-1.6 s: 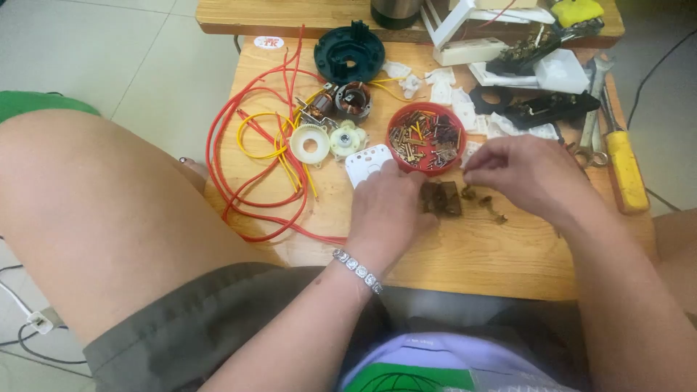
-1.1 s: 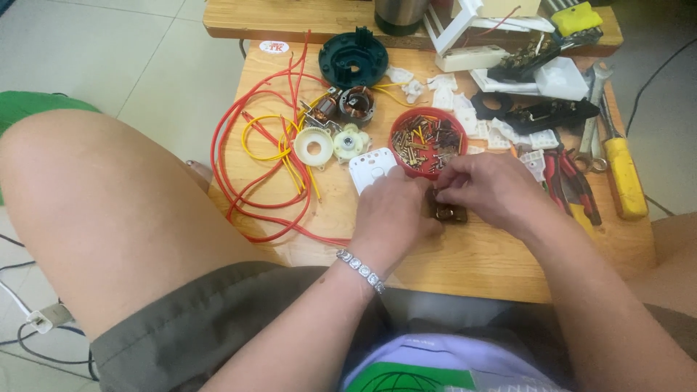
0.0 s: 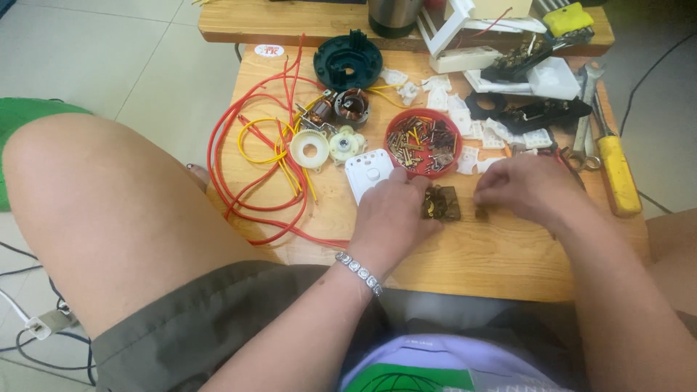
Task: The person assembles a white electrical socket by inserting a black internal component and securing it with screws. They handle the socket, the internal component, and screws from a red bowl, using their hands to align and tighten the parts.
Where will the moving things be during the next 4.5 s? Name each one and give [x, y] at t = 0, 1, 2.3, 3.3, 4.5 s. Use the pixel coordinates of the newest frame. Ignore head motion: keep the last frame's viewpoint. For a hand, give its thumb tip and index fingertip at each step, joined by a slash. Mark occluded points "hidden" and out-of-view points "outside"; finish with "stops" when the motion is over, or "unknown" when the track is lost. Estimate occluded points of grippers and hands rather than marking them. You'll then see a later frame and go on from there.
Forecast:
white socket faceplate: [371, 179] [383, 189] [388, 228] [423, 220] [413, 215]
dark translucent socket terminal block: [441, 204] [441, 204] [440, 196] [450, 176] [454, 217]
brass contact strip: [481, 211] [447, 196] hidden hidden hidden
left hand: [433, 223]/[423, 189] [384, 168]/[356, 143] [408, 242]/[420, 238] [428, 178]/[442, 184] [403, 240]/[383, 202]
right hand: [477, 203]/[482, 198] [461, 189]/[466, 188] [414, 200]/[452, 189] [457, 170]/[453, 150] [473, 225]/[460, 228]

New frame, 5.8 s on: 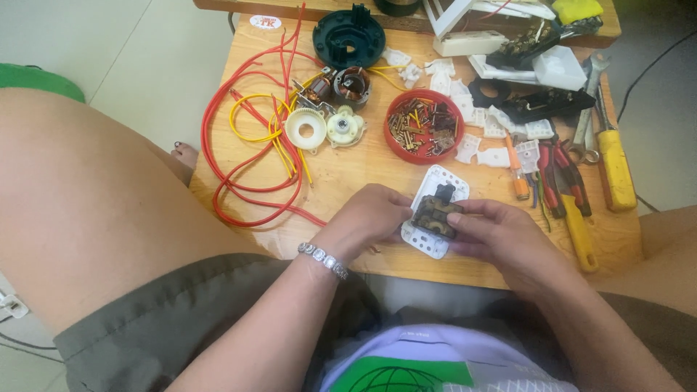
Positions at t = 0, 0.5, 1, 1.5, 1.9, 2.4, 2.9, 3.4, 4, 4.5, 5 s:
white socket faceplate: [436, 211] [436, 212] [435, 211] [436, 209] [437, 210] [438, 211] [436, 212] [438, 213] [434, 214] [433, 164] [445, 158]
dark translucent socket terminal block: [438, 217] [439, 219] [438, 218] [439, 215] [441, 215] [441, 216] [440, 218] [441, 218] [438, 218] [434, 172] [444, 172]
left hand: [406, 214]/[411, 210] [410, 216]/[412, 207] [412, 215]/[417, 207] [413, 215]/[418, 207] [419, 219]/[423, 207] [416, 218]/[421, 207] [416, 220]/[421, 209] [416, 219]/[420, 208] [443, 230]/[419, 212] [428, 181]/[428, 170] [436, 182]/[436, 164]
right hand: [451, 217]/[453, 208] [451, 218]/[453, 212] [450, 218]/[453, 212] [454, 217]/[462, 205] [455, 215]/[455, 197] [435, 244]/[451, 201] [445, 249]/[452, 202] [446, 251]/[449, 205] [441, 251]/[443, 206] [471, 192]/[481, 152] [469, 182]/[450, 178]

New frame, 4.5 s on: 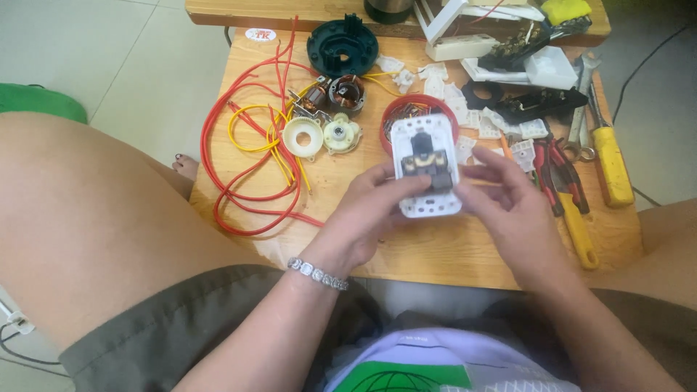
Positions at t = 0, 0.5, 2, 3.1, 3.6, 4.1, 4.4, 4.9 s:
white socket faceplate: [426, 166] [437, 160] [438, 172] stops
left hand: [421, 183]/[421, 171] [429, 184]/[429, 165] [441, 208]/[443, 142] [434, 206]/[441, 150] [434, 209]/[444, 152] stops
right hand: [464, 192]/[473, 152] [462, 182]/[444, 179] [458, 205]/[457, 156] [456, 207]/[454, 157] [459, 207]/[470, 144] [465, 200]/[460, 156] [464, 199]/[460, 160] [470, 199]/[460, 165]

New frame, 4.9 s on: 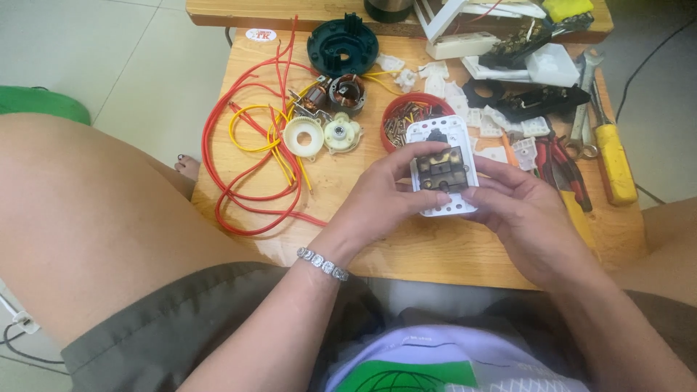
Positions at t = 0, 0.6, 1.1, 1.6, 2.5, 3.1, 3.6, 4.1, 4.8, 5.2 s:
white socket faceplate: [443, 166] [447, 169] [450, 167] [430, 173] [435, 175] [433, 173] [430, 176] [432, 178] [437, 160] [428, 140]
dark translucent socket terminal block: [442, 172] [447, 176] [456, 171] [434, 181] [437, 182] [436, 182] [433, 184] [435, 189] [437, 193] [439, 195]
left hand: [442, 204]/[446, 146] [441, 211]/[455, 151] [414, 145]/[450, 158] [399, 152]/[441, 156] [397, 150]/[440, 156] [393, 148]/[442, 155] [392, 148]/[442, 155] [395, 148]/[441, 162] [460, 175]/[430, 138] [447, 154]/[416, 124]
right hand: [473, 195]/[463, 161] [464, 183]/[450, 169] [474, 177]/[459, 178] [449, 193]/[469, 153] [439, 214]/[450, 162] [441, 215]/[447, 162] [439, 217]/[445, 166] [432, 220]/[445, 167] [434, 204]/[423, 178] [442, 206]/[434, 175]

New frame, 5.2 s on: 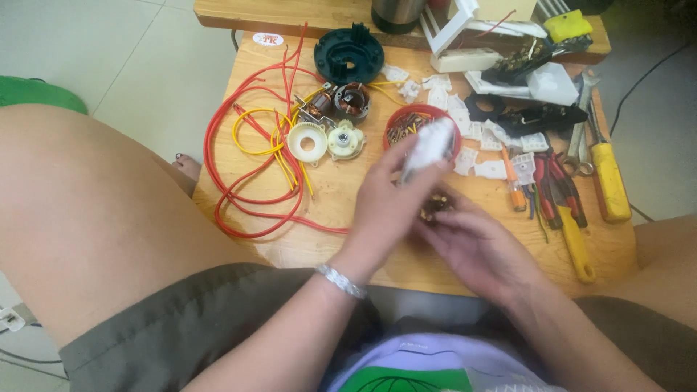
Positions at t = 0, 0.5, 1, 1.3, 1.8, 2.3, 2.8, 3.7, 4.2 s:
white socket faceplate: [429, 150] [394, 161] [403, 167] [403, 161] [406, 162] [410, 162] [411, 161] [441, 174] [442, 178]
dark translucent socket terminal block: [437, 205] [447, 195] [454, 188] [449, 185] [443, 183] [452, 175] [457, 170] [441, 192] [442, 194]
left hand: [448, 165]/[417, 135] [378, 131]/[388, 145] [386, 136]/[405, 148] [381, 129]/[401, 141] [385, 133]/[409, 140] [386, 133]/[417, 143] [383, 143]/[417, 137] [412, 157]/[437, 159] [415, 162]/[440, 171]
right hand: [440, 215]/[433, 185] [455, 188]/[449, 167] [449, 198]/[451, 173] [440, 204]/[456, 165] [441, 205]/[456, 164] [460, 195]/[470, 164] [466, 197]/[472, 168] [463, 196]/[454, 189] [462, 198]/[452, 191]

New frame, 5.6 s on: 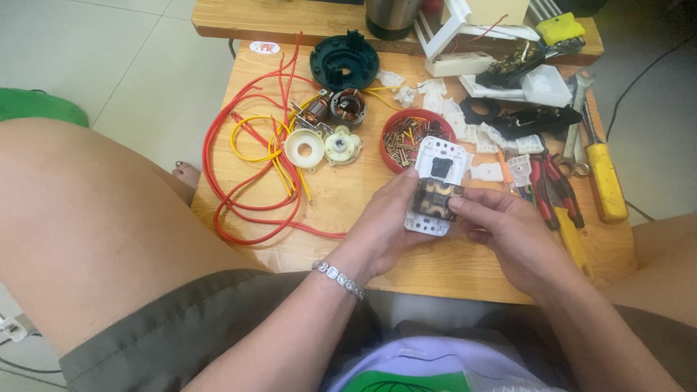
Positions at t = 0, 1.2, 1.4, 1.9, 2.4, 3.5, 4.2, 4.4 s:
left hand: [411, 168]/[421, 171] [420, 180]/[423, 158] [421, 180]/[426, 154] [419, 180]/[426, 153] [419, 183]/[428, 178] [444, 185]/[438, 175] [437, 183]/[448, 177] [448, 187]/[440, 169]
right hand: [449, 201]/[449, 196] [453, 194]/[458, 192] [452, 194]/[458, 194] [458, 195]/[474, 193] [454, 188]/[455, 187] [454, 187]/[457, 187] [468, 191]/[453, 180] [457, 186]/[455, 178]

